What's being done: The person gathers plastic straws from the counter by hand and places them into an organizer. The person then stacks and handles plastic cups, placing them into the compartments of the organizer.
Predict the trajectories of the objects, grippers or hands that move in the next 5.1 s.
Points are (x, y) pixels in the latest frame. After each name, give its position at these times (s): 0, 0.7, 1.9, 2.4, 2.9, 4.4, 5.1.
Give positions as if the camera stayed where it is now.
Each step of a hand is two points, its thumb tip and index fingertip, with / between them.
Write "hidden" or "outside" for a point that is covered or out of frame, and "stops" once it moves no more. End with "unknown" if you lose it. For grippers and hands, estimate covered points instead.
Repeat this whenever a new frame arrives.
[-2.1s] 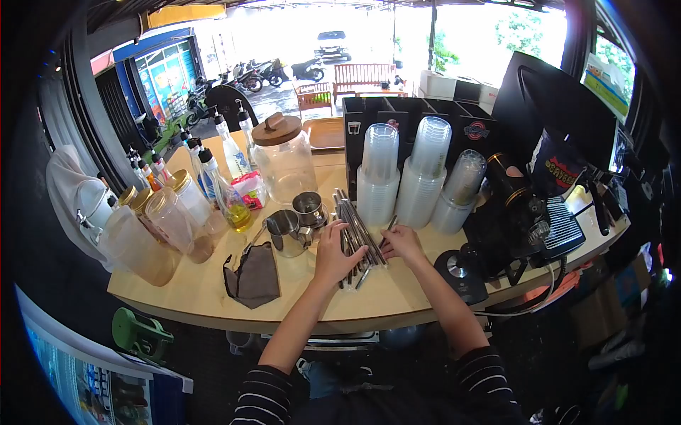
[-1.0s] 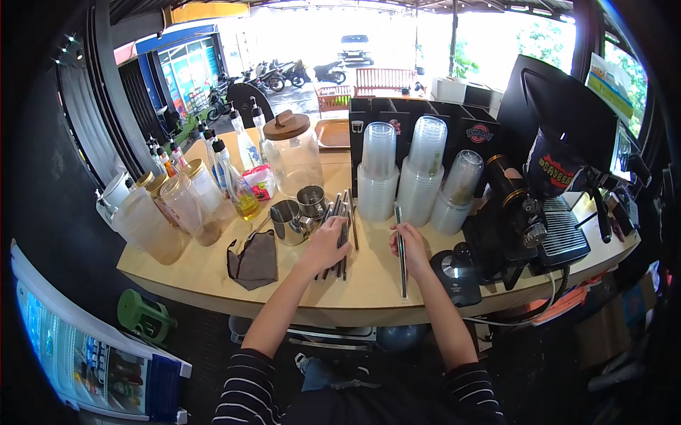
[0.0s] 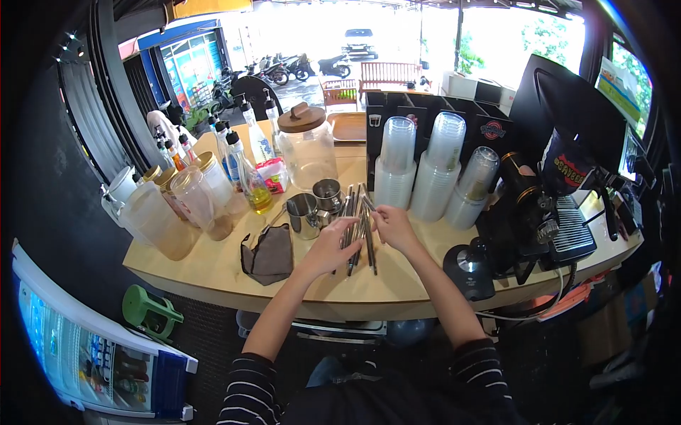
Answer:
bundle of wrapped black straws: (383, 221) (365, 226) (378, 223) (379, 218) (387, 194) (338, 188) (309, 195)
smaller bundle of wrapped black straws: (354, 228) (329, 227) (324, 213) (305, 210) (260, 216) stops
left hand: (361, 242)/(359, 219) (349, 263)/(348, 237) (346, 238)/(345, 229) (353, 249)/(349, 228) (360, 226)/(355, 203) (349, 180)/(352, 192) (316, 214)/(326, 214)
right hand: (373, 214)/(372, 221) (346, 222)/(370, 204) (380, 229)/(382, 221) (380, 230)/(383, 226) (366, 192)/(374, 203) (341, 247)/(341, 240) (333, 244)/(337, 234)

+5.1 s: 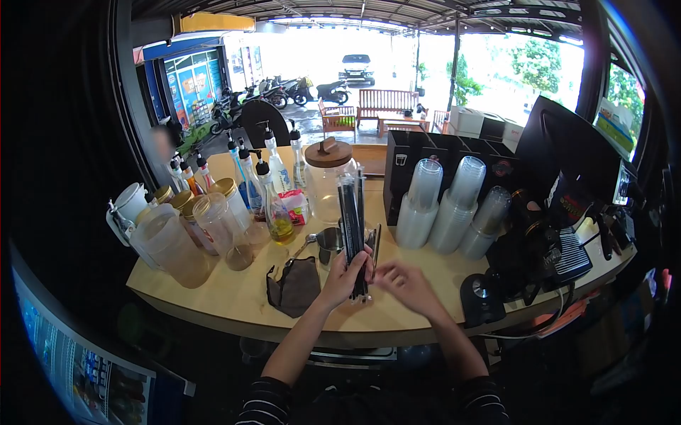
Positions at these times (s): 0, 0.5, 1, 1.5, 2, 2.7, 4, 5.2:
bundle of wrapped black straws: (353, 234) (370, 237) (360, 237) (374, 241) (361, 237) (379, 241) (425, 225) (421, 236)
left hand: (362, 252)/(369, 252) (375, 258)/(383, 254) (370, 251)/(382, 247) (376, 257)/(390, 257) (372, 245)/(382, 247) (382, 250)/(397, 252) (370, 244)/(385, 242) (379, 240)/(395, 247)
right hand: (377, 280)/(378, 270) (377, 229)/(375, 230) (404, 211)/(399, 217) (380, 224)/(383, 226) (431, 196)/(422, 210) (387, 220)/(391, 227) (408, 219)/(408, 223) (415, 212)/(409, 224)

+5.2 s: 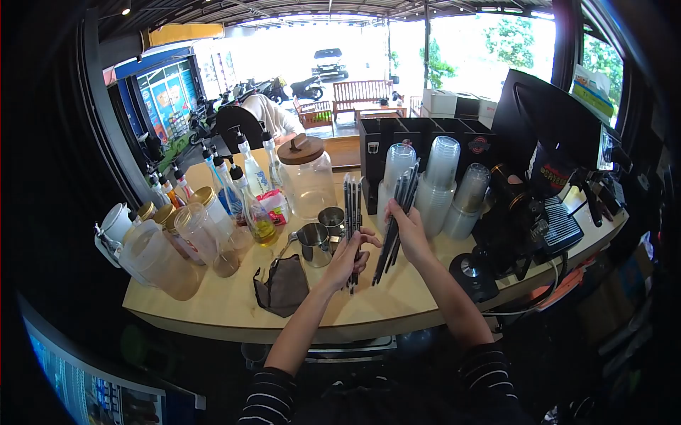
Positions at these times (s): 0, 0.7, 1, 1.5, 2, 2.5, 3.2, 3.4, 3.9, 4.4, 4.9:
bundle of wrapped black straws: (398, 221) (416, 205) (376, 262) (395, 223) (388, 225) (415, 215) (405, 216) (397, 215) (381, 223) (382, 220) (474, 132)
left hand: (356, 230)/(374, 236) (342, 227)/(357, 226) (351, 216)/(365, 215) (370, 235)/(383, 241) (359, 234)/(370, 243) (364, 221)/(371, 212) (375, 233)/(372, 203) (397, 248)/(382, 207) (395, 242)/(390, 246) (396, 233)/(391, 234) (434, 164)/(427, 140)
right hand: (389, 197)/(384, 210) (390, 203)/(391, 201) (371, 266)/(359, 253) (376, 210)/(378, 217) (365, 213)/(368, 216) (411, 189)/(405, 198) (395, 190)/(392, 203) (385, 201)/(383, 210) (378, 196)/(389, 161) (361, 209)/(368, 193) (473, 78)/(479, 99)

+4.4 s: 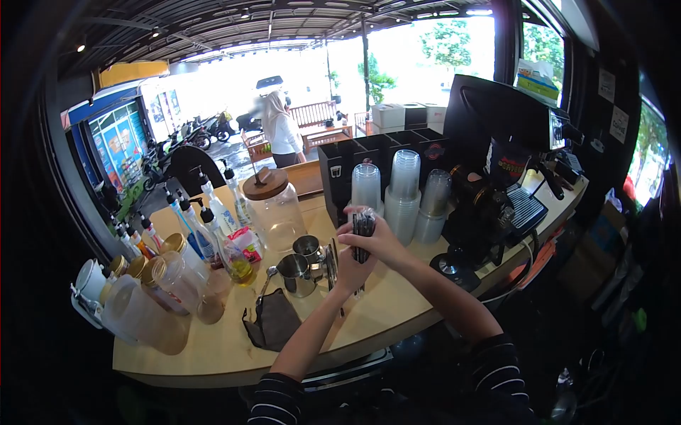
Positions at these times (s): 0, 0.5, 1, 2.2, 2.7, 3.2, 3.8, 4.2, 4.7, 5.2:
bundle of wrapped black straws: (362, 239) (431, 145) (423, 101) (420, 124) (413, 122) stops
smaller bundle of wrapped black straws: (333, 271) (333, 271) (333, 271) (333, 271) (333, 271) (341, 275) (361, 255) (372, 249) (368, 248) (355, 241)
left hand: (376, 249)/(370, 251) (402, 178)/(391, 157) (411, 126)/(398, 117) (397, 128)/(388, 115) (336, 219)/(328, 207) (314, 281)/(310, 265) (348, 262)/(341, 251) (364, 252)/(352, 241) (377, 246)/(379, 249) (365, 250)/(373, 251)
right hand: (343, 233)/(345, 216) (429, 93)/(436, 111) (414, 74)/(416, 83) (409, 128)/(417, 112) (356, 211)/(359, 201) (333, 274)/(337, 266) (346, 255)/(349, 258) (364, 253)/(362, 253) (368, 266)/(362, 273) (371, 284)/(361, 281)

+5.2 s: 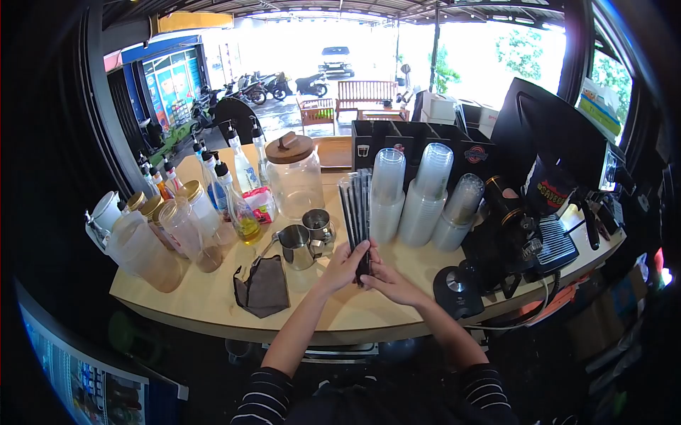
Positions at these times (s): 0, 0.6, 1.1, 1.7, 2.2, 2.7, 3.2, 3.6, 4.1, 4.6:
smaller bundle of wrapped black straws: (359, 228) (368, 232) (377, 230) (384, 227) (364, 237) (387, 231) (375, 236) (370, 234) (344, 210) (362, 220)
left hand: (364, 241)/(375, 244) (370, 243)/(384, 248) (369, 245)/(384, 250) (378, 243)/(383, 251) (361, 216)/(373, 215) (374, 232)/(383, 233) (386, 259)/(381, 247) (377, 238)/(380, 232) (350, 206)/(355, 222) (370, 231)/(364, 249)
right hand: (362, 278)/(354, 271) (375, 210)/(371, 213) (369, 214)/(375, 218) (371, 220)/(375, 229) (369, 260)/(359, 245) (385, 220)/(383, 210) (372, 217)/(363, 222) (368, 222)/(367, 215) (365, 270)/(365, 273) (386, 209)/(395, 186)

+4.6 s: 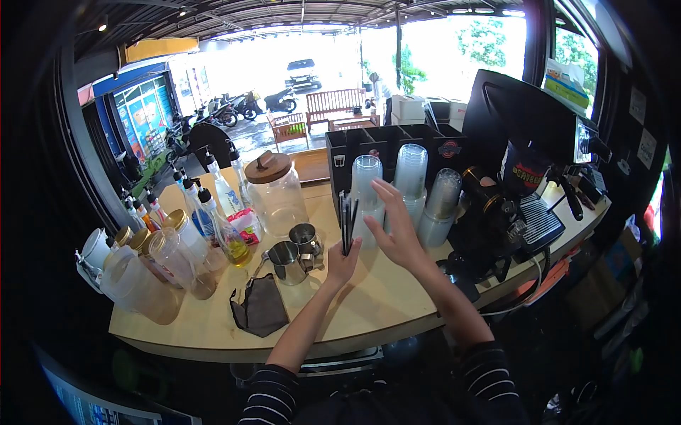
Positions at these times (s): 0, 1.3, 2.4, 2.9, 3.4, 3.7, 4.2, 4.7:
smaller bundle of wrapped black straws: (347, 228) (436, 158) (430, 111) (428, 110) (428, 106) (427, 104) (430, 112) (434, 121)
left hand: (357, 237)/(353, 255) (408, 188)/(400, 167) (426, 101)/(414, 93) (428, 93)/(417, 92) (441, 108)/(432, 102) (445, 101)/(424, 94) (415, 109)/(407, 93) (365, 195)/(341, 172)
right hand: (369, 214)/(375, 191) (429, 107)/(437, 136) (429, 112)/(435, 108) (419, 126)/(430, 104) (418, 120)/(418, 113) (418, 121)/(426, 108) (403, 110)/(414, 86) (382, 202)/(385, 184)

